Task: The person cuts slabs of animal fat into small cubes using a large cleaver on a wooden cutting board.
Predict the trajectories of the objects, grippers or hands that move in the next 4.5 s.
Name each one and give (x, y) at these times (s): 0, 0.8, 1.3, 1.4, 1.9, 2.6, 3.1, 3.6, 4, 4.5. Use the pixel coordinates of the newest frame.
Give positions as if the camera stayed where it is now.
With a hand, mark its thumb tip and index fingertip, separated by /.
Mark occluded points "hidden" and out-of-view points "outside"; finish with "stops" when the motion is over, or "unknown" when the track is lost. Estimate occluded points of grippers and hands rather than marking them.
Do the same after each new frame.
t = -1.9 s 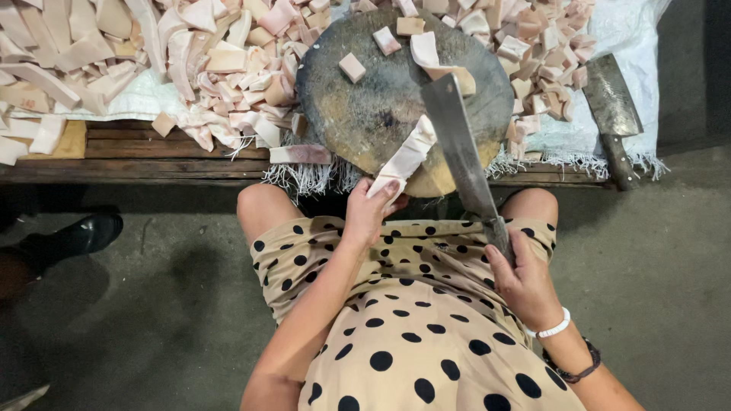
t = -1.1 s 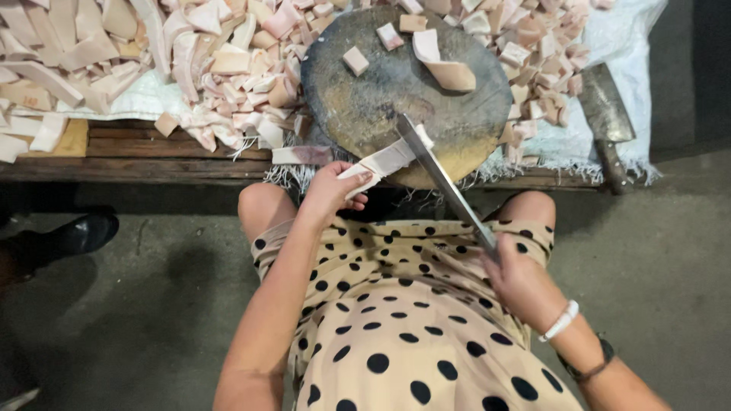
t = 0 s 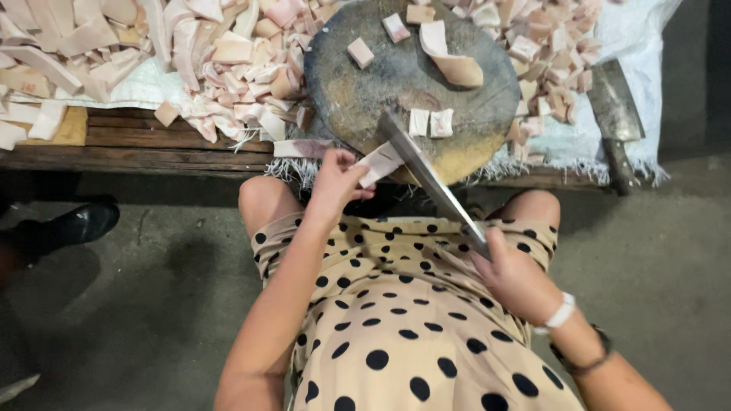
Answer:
large steel cleaver: (432, 183) (450, 160) (419, 177) (429, 180) (530, 133) (446, 181) (487, 140) (472, 166) (453, 176) (442, 182)
curled fat strip with tan skin: (448, 60) (448, 60) (448, 60) (448, 60) (448, 58) (407, 10) (406, 149) (391, 159) stops
left hand: (366, 165)/(353, 158) (377, 158)/(368, 150) (365, 165)/(356, 157) (381, 167)/(370, 149) (427, 77)/(438, 53) (400, 49)/(402, 22) (370, 175)/(378, 147) (364, 181)/(359, 168) (373, 178)/(366, 168) (384, 178)/(380, 166)
right hand: (469, 253)/(481, 238) (481, 241)/(490, 231) (458, 253)/(470, 241) (463, 252)/(466, 252) (544, 216)/(537, 214) (487, 259)/(484, 253) (505, 234)/(510, 235) (510, 251)/(520, 252) (488, 253)/(498, 248) (482, 258)/(495, 247)

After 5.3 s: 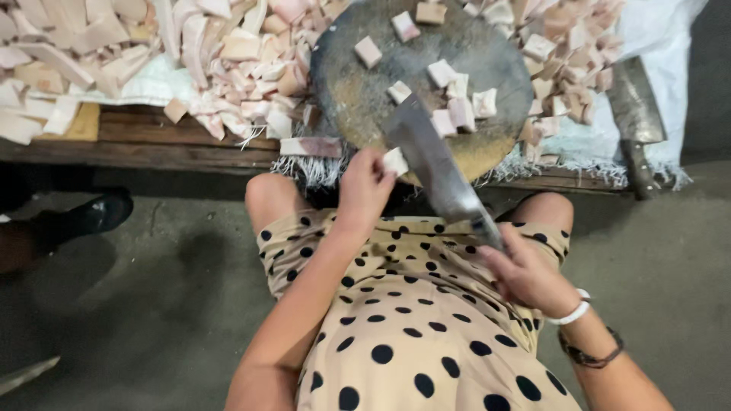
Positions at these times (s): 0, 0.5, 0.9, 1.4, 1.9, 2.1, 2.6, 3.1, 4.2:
large steel cleaver: (442, 174) (473, 131) (490, 84) (517, 98) (483, 133) (484, 129) (498, 118) (502, 141) (472, 183)
pale pink fat strip: (194, 49) (194, 49) (194, 49) (194, 49) (191, 43) (185, 26) (412, 94) (426, 149) (401, 149)
left hand: (392, 173)/(378, 167) (299, 135)/(291, 126) (298, 149)/(292, 139) (278, 125)/(254, 120) (223, 72)/(193, 65) (213, 50)/(205, 34) (397, 117)/(396, 105) (395, 186)/(399, 166) (397, 179)/(395, 170)
right hand: (483, 254)/(493, 254) (501, 223)/(515, 214) (523, 144)/(534, 132) (527, 193)/(529, 185) (494, 213)/(508, 216) (493, 212)/(503, 210) (505, 203)/(513, 208) (516, 256)/(529, 239) (506, 269)/(512, 263)

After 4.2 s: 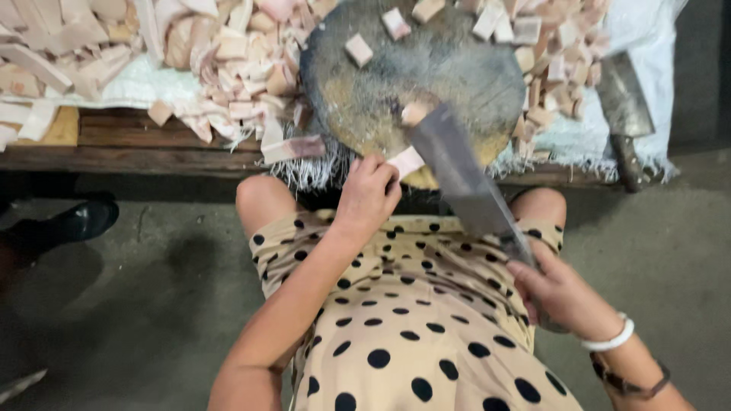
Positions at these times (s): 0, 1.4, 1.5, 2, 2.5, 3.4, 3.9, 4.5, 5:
large steel cleaver: (471, 185) (479, 134) (448, 160) (458, 155) (460, 160) (465, 182) (458, 170) (429, 181) (466, 146)
long narrow fat strip: (151, 29) (151, 29) (133, 3) outside outside (381, 165) (384, 160) (374, 162) (391, 156)
left hand: (395, 183)/(393, 174) (156, 41)/(123, 34) (144, 37)/(119, 44) (167, 32)/(120, 26) outside (361, 174)/(355, 166) (372, 166)/(366, 159) (366, 168)/(355, 156) (399, 172)/(387, 140)
right hand: (507, 272)/(513, 265) (505, 237)/(514, 219) (481, 249)/(485, 231) (490, 233)/(498, 220) (491, 241)/(490, 240) (500, 264)/(510, 250) (498, 261)/(509, 258) (472, 257)/(481, 255) (497, 248)/(507, 247)

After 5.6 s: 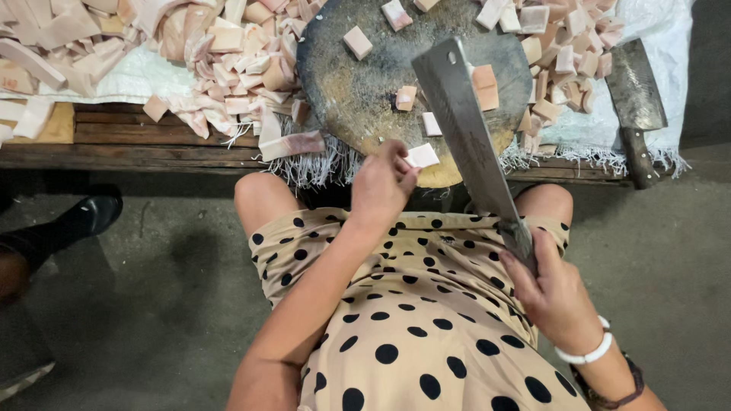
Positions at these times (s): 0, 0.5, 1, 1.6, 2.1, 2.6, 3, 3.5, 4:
large steel cleaver: (472, 143) (467, 168) (536, 103) (448, 157) (461, 147) (461, 147) (471, 137) (494, 137) (484, 157)
fat strip with purple stain: (291, 145) (291, 145) (307, 148) (303, 156) hidden hidden hidden hidden hidden
long cream fat strip: hidden hidden hidden hidden hidden (214, 13) (297, 31) (408, 154) (397, 155)
left hand: (417, 172)/(405, 155) (405, 168)/(398, 160) (288, 161)/(275, 144) (286, 158)/(277, 151) (153, 43)/(124, 26) (221, 38)/(214, 33) (278, 40)/(286, 33) (367, 164)/(374, 170) (370, 172)/(378, 175)
right hand: (508, 260)/(522, 243) (507, 258)/(518, 254) (538, 173)/(561, 157) (490, 237)/(485, 236) (493, 227)/(494, 234) (484, 224)/(490, 228) (498, 222)/(506, 231) (517, 241)/(530, 233) (514, 257)/(527, 254)

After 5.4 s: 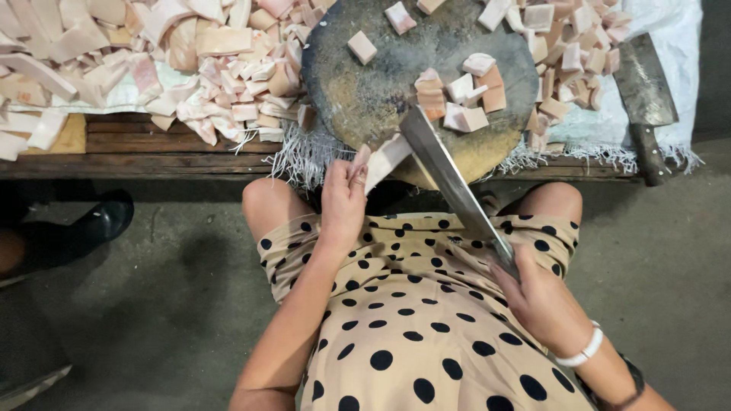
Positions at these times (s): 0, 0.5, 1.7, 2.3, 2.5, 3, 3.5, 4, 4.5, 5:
large steel cleaver: (455, 188) (456, 184) (465, 189) (475, 189) (482, 185) (430, 175) (418, 178) (411, 161) (417, 161) (408, 144)
long cream fat strip: (386, 159) (382, 163) (400, 165) (405, 151) (387, 134) (385, 143) (369, 137) hidden hidden hidden
left hand: (360, 168)/(352, 174) (360, 170)/(352, 176) (381, 164)/(383, 160) (393, 150)/(390, 146) (381, 138)/(380, 131) (372, 139)/(365, 136) (377, 141)/(365, 133) (388, 161)/(379, 150) (395, 166)/(385, 156) (183, 140)/(178, 140)
right hand: (494, 271)/(508, 254) (494, 264)/(504, 261) (502, 268)/(508, 258) (525, 272)/(546, 257) (525, 270)/(534, 263) (471, 264)/(481, 261) (456, 259)/(474, 248) (441, 237)/(459, 227) (443, 238)/(465, 235) (448, 214)/(453, 217)

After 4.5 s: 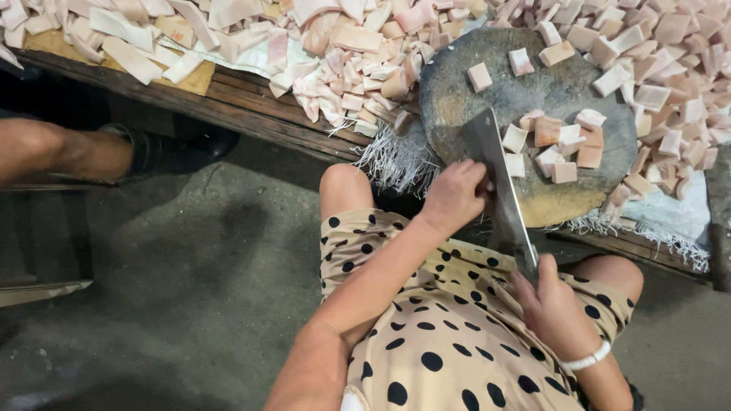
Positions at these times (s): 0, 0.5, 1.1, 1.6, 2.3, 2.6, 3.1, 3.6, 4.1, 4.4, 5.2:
large steel cleaver: (505, 194) (506, 175) (595, 206) (527, 215) (613, 180) (522, 214) (605, 186) (574, 176) outside (715, 11) (568, 190)
short tan fat slab: (355, 39) (355, 39) (355, 39) (355, 39) (355, 39) (355, 39) (355, 39) (355, 39) (355, 39) (392, 70) (504, 166)
left hand: (482, 192)/(478, 180) (288, 111)/(284, 109) (509, 184)/(493, 153) (441, 134)/(436, 126) (450, 186)/(459, 181) (465, 188)/(470, 183) (493, 169)/(492, 149) (348, 139)/(347, 125) (339, 62)/(341, 46) (341, 47)/(344, 41) (502, 180)/(498, 153)
right hand: (511, 274)/(533, 278) (528, 253)/(529, 258) (600, 300)/(604, 304) (562, 304)/(562, 292) (598, 310)/(620, 292) (553, 305)/(574, 295) (611, 297)/(626, 282) (638, 231)/(644, 214) (706, 76)/(730, 62) (712, 87)/outside (569, 269)/(565, 270)

